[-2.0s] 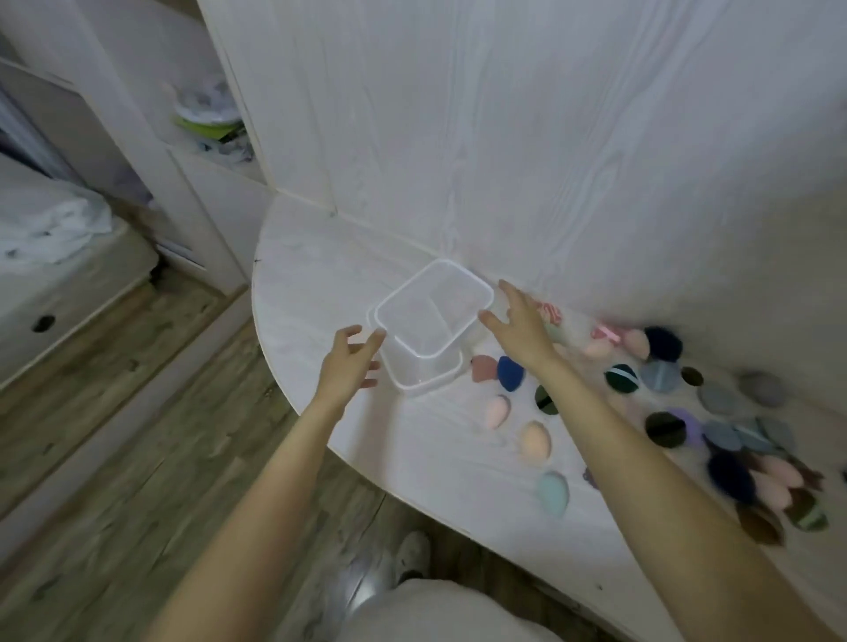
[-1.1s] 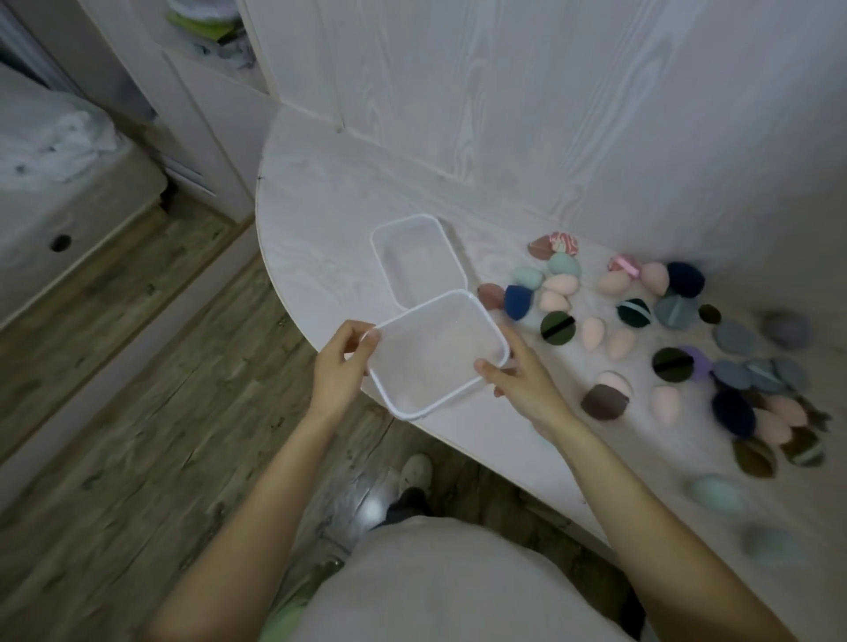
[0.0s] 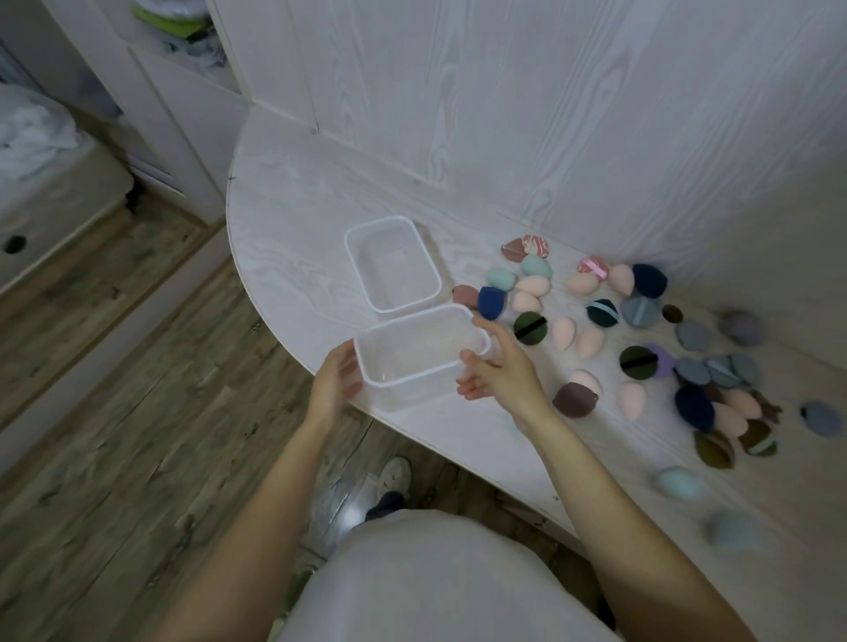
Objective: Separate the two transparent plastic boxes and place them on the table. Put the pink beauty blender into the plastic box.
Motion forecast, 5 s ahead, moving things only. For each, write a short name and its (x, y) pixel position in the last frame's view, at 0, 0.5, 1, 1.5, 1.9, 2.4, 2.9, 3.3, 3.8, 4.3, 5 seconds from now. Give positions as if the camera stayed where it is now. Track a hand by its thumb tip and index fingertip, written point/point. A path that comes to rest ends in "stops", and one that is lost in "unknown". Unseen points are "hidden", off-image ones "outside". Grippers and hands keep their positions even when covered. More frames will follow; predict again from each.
clear plastic box with hinged lid: (421, 355) (418, 336) (398, 314) (404, 307) stops
pink beauty blender: (527, 302) (527, 302) (527, 302) (527, 302) (527, 302) (532, 297) (537, 291) (441, 320) hidden hidden hidden
pink beauty blender: (590, 340) (590, 340) (590, 340) (590, 340) (590, 340) (597, 330) (606, 318) (503, 338) (450, 349) hidden hidden
left hand: (352, 347)/(367, 343) (370, 374)/(363, 335) (349, 354)/(342, 319) (337, 317)/(336, 306) (488, 295)/(501, 287) (538, 302)/(548, 292) (524, 303)/(535, 287) (451, 331)/(453, 310) (377, 381)/(383, 376) (374, 398)/(383, 369) (404, 386)/(403, 362)
right hand: (463, 351)/(472, 320) (463, 258)/(462, 252) (433, 242)/(444, 214) (463, 285)/(463, 264) (565, 346)/(558, 334) (587, 341)/(590, 318) (598, 329)/(608, 300) (505, 347)/(507, 323) (447, 358)/(448, 336) (396, 359)/(415, 354) (499, 357)/(515, 342)

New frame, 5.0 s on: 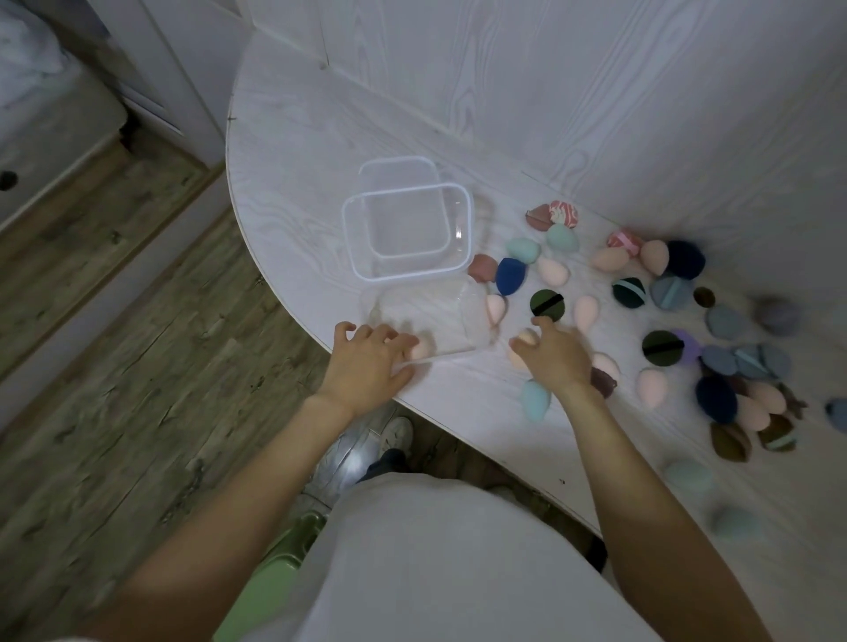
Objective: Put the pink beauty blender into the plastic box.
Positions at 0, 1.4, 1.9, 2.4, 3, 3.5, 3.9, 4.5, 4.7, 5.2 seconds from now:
peach beauty blender: (523, 348) (445, 336) stops
pink beauty blender: (494, 308) (502, 310) (459, 324) (457, 337) (469, 334) stops
pink beauty blender: (585, 312) (585, 312) (585, 312) (585, 312) (557, 302) (467, 309) stops
pink beauty blender: (552, 271) (552, 271) (552, 271) (552, 271) (552, 271) (552, 271) (552, 271) (555, 273) (555, 279) (441, 312)
left hand: (414, 363)/(414, 337) (420, 349)/(431, 322) (419, 349)/(435, 320) (422, 347)/(439, 315) (434, 353)/(447, 320) (438, 348)/(449, 315) (437, 354)/(447, 322) (435, 354)/(439, 326) stops
right hand: (515, 337)/(534, 320) (503, 315)/(503, 284) (464, 320)/(466, 322) (455, 316)/(461, 314) (549, 315)/(554, 289) (462, 302)/(465, 300) (467, 309)/(469, 294) (552, 280)/(557, 270) (552, 284)/(563, 253) (457, 320)/(453, 310)

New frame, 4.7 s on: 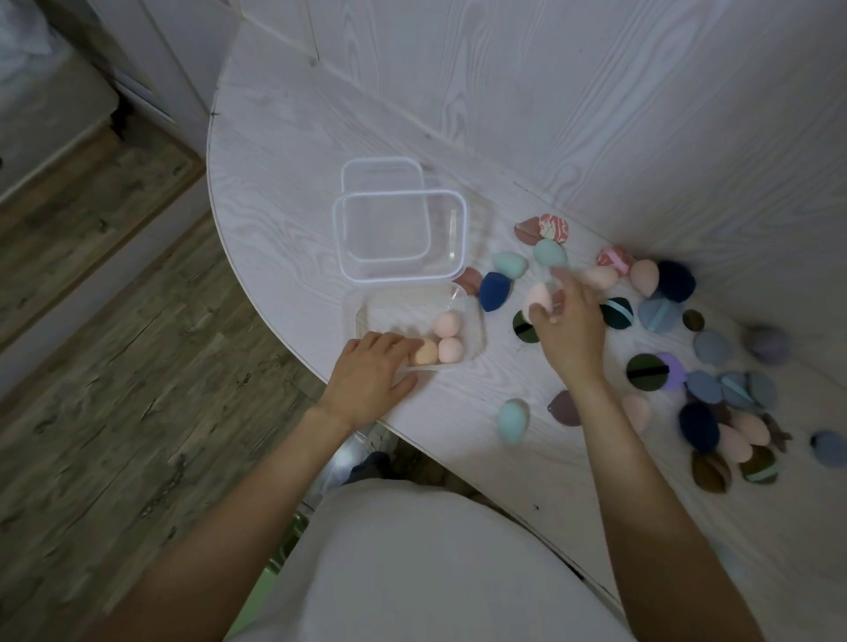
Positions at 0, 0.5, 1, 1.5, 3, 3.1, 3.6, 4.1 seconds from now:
pink beauty blender: (539, 299) (421, 327) stops
pink beauty blender: (581, 389) (581, 389) (581, 389) (581, 389) (604, 393) (610, 393) (580, 347) hidden
pink beauty blender: (635, 412) (635, 412) (635, 412) (635, 412) (641, 416) (643, 416) (622, 391) (500, 356)
left hand: (414, 373)/(416, 345) (412, 372)/(417, 343) (418, 374)/(418, 341) (410, 356)/(405, 331) (594, 396)/(609, 374) (608, 401)/(615, 369) (584, 353)/(580, 335) (374, 325)/(384, 316)
right hand: (534, 305)/(547, 272) (436, 337)/(432, 326) (431, 324)/(424, 309) (429, 323)/(416, 304) (644, 433)/(646, 410) (635, 421)/(641, 400) (609, 397)/(624, 379) (495, 369)/(498, 345)

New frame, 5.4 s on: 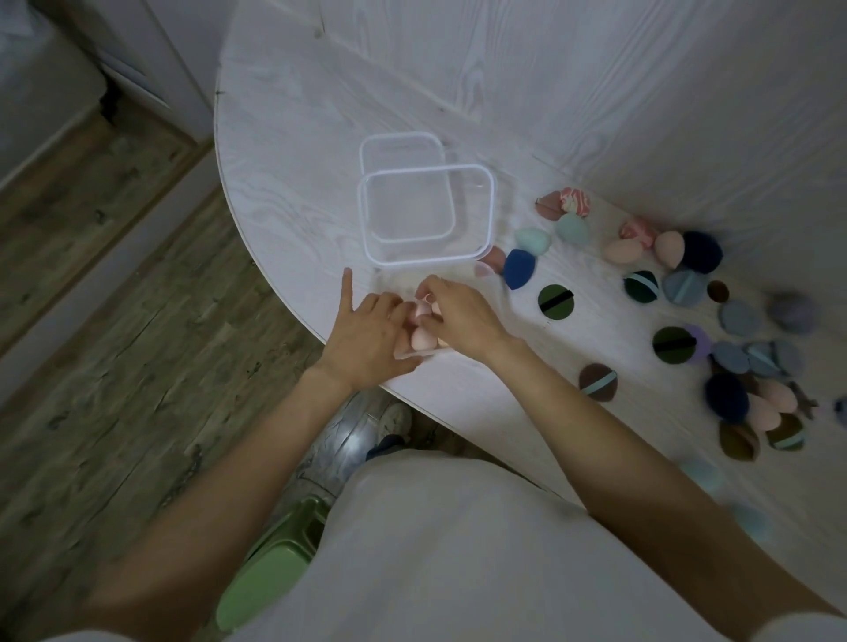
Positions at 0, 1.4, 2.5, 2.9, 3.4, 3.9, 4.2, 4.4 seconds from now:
clear plastic box with hinged lid: (426, 274) (496, 268) stops
pink beauty blender: (423, 339) (483, 332) stops
pink beauty blender: (423, 312) (484, 308) hidden hidden hidden hidden hidden hidden
pink beauty blender: (623, 250) (522, 275) (451, 289) (445, 294) hidden hidden hidden hidden
pink beauty blender: (762, 412) (762, 412) (762, 412) (762, 412) (762, 412) (771, 402) (775, 396) (779, 392)
left hand: (420, 359)/(407, 311) (474, 356)/(470, 309) (458, 354)/(446, 311) (457, 355)/(448, 309) (489, 325)/(477, 307) (661, 273)/(676, 252) (652, 262)/(684, 236) (655, 259)/(660, 238)
right hand: (421, 313)/(420, 293) (527, 289)/(538, 270) (469, 280)/(465, 279) (467, 291)/(464, 301) (517, 287)/(493, 271) (749, 378)/(743, 366) (753, 430)/(751, 397) (746, 430)/(755, 406)

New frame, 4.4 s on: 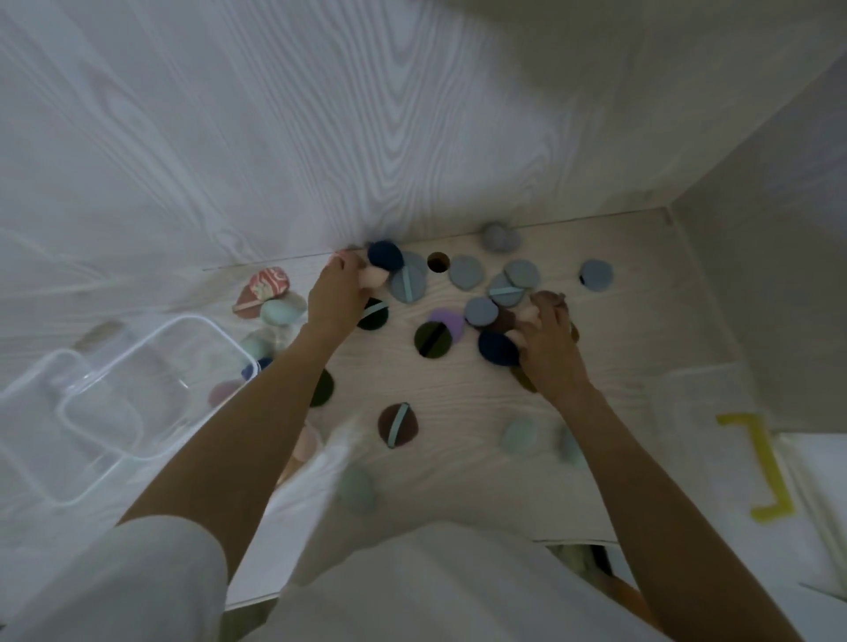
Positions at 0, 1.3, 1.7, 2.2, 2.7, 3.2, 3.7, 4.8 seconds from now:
pink beauty blender: (372, 277) (223, 444) stops
pink beauty blender: (525, 318) (303, 428) (285, 433) (258, 431) (232, 442) (243, 433) (245, 433) (260, 436)
left hand: (365, 283)/(357, 262) (222, 465)/(213, 441) (216, 455)/(218, 444) (219, 465)/(220, 436) (244, 486)/(253, 451) (239, 493)/(256, 459) (236, 489)/(251, 453) (488, 388)/(494, 341)
right hand: (528, 364)/(521, 341) (317, 433)/(315, 406) (290, 440)/(304, 411) (269, 439)/(280, 408) (262, 447)/(249, 435) (278, 422)/(276, 430) (252, 425)/(252, 420) (574, 353)/(564, 329)

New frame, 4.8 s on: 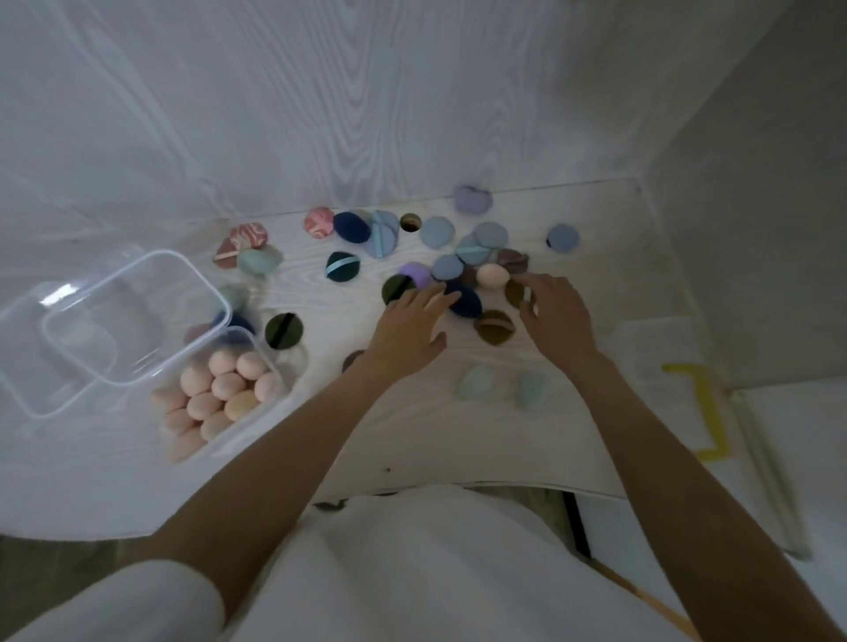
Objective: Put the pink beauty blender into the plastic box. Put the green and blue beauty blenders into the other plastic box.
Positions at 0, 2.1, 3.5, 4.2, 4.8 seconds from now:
clear plastic box with hinged lid: (183, 365) (183, 365) (202, 420) (195, 401) (129, 242)
pink beauty blender: (187, 445) hidden (163, 471) (148, 450) (75, 262)
pink beauty blender: (216, 425) hidden (197, 456) (183, 438) (109, 268)
peach beauty blender: (241, 405) (241, 405) (227, 441) (213, 425) (135, 272)
pink beauty blender: (267, 387) (267, 387) (257, 426) (256, 410) (174, 277)
pink beauty blender: (251, 365) (251, 365) hidden (238, 394) (172, 257)
pink beauty blender: (228, 385) (228, 385) (216, 417) (204, 404) (139, 250)
pink beauty blender: (177, 421) hidden (151, 451) (135, 429) (81, 241)
pink beauty blender: (203, 405) hidden (185, 434) (169, 418) (109, 247)
pink beauty blender: (168, 396) (168, 396) (167, 415) (147, 394) (95, 218)
pink beauty blender: (196, 379) hidden (180, 409) (166, 390) (122, 224)
pink beauty blender: (222, 361) hidden (206, 397) (196, 381) (151, 232)
pink beauty blender: (492, 275) hidden hidden (230, 370) (180, 236)
left hand: (445, 334)/(453, 289) (245, 430)/(210, 360) (175, 463)/(131, 441) (138, 444)/(115, 428) (57, 353)/outside
right hand: (528, 302)/(521, 280) (215, 347)/(211, 345) (237, 454)/(217, 398) (246, 389)/(260, 365) (162, 261)/(173, 254)

